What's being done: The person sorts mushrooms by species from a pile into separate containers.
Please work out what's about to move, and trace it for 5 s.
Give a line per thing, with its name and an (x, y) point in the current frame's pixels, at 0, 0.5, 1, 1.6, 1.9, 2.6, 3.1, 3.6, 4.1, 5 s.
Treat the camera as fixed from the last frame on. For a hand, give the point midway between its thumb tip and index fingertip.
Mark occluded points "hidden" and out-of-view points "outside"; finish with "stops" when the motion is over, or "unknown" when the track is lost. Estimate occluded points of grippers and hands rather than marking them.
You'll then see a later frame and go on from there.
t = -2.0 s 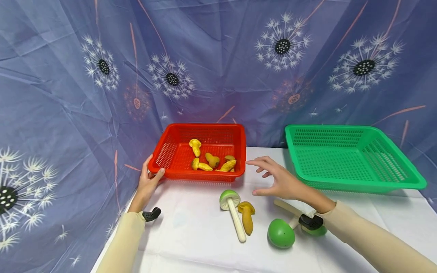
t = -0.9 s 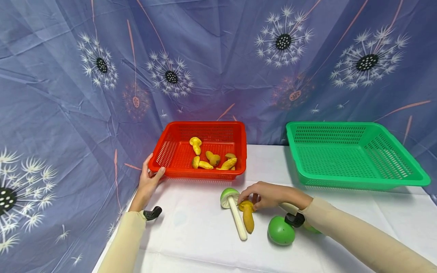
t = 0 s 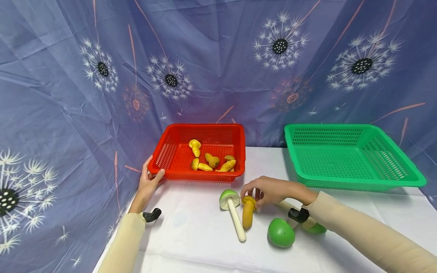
yellow mushroom: (248, 211) (245, 194) (233, 173) (221, 148) (216, 143) (214, 139) (215, 145) stops
right hand: (254, 205) (252, 188) (241, 168) (231, 147) (226, 142) (224, 140) (224, 136) (229, 136) (246, 136) (296, 141)

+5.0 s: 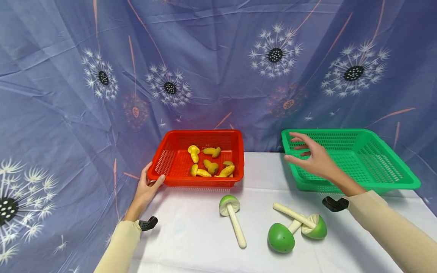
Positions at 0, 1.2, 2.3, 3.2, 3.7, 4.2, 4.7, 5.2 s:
left hand: (161, 170) (161, 170) (161, 169) (159, 183) (217, 200) (232, 207) stops
right hand: (292, 146) (378, 179) (377, 183) (387, 185) (384, 182) stops

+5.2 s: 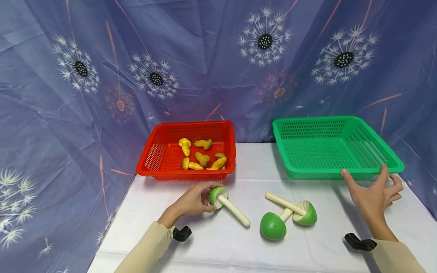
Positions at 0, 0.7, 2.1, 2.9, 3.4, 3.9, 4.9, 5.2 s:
green-capped mushroom with white stem: (227, 204) (247, 187) (308, 136) (312, 163) stops
left hand: (223, 199) (240, 183) (302, 137) (313, 141) (318, 146) (320, 184) (316, 217) (315, 217)

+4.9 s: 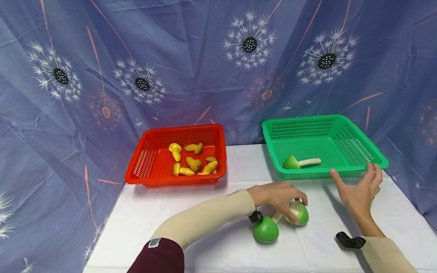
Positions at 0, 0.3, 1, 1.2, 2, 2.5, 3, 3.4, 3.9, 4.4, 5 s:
green-capped mushroom with white stem: (294, 211) (293, 211) (295, 209) (300, 204) (314, 145) (315, 132) (305, 136) (304, 136) (304, 147) stops
left hand: (306, 217) (306, 217) (308, 214) (312, 207) (321, 144) (321, 130) (314, 134) (313, 133) (314, 128) (312, 129) (301, 139)

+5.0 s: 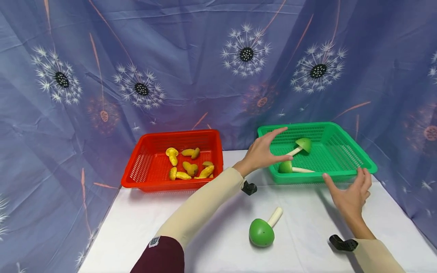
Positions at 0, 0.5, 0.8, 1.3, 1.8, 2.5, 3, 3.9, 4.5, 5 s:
green-capped mushroom with white stem: (265, 229) (265, 229) (265, 229) (265, 229) (264, 227) (261, 214) (266, 184) (280, 145) (296, 140) (300, 143)
left hand: (295, 143) (280, 170) (270, 195) (266, 223) (263, 234) (260, 220) (263, 190) (277, 149) (295, 143) (299, 145)

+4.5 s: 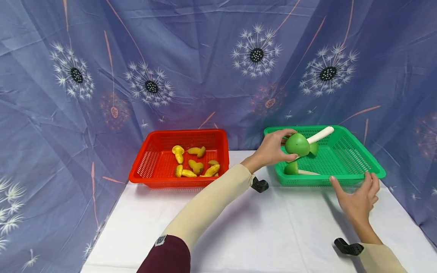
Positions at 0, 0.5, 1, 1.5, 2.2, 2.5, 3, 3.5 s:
green-capped mushroom with white stem: (305, 142) (308, 145) (314, 148) (310, 149) (311, 169) stops
left hand: (303, 145) (307, 147) (313, 150) (310, 150) (311, 139) (307, 137) (282, 136) (221, 138)

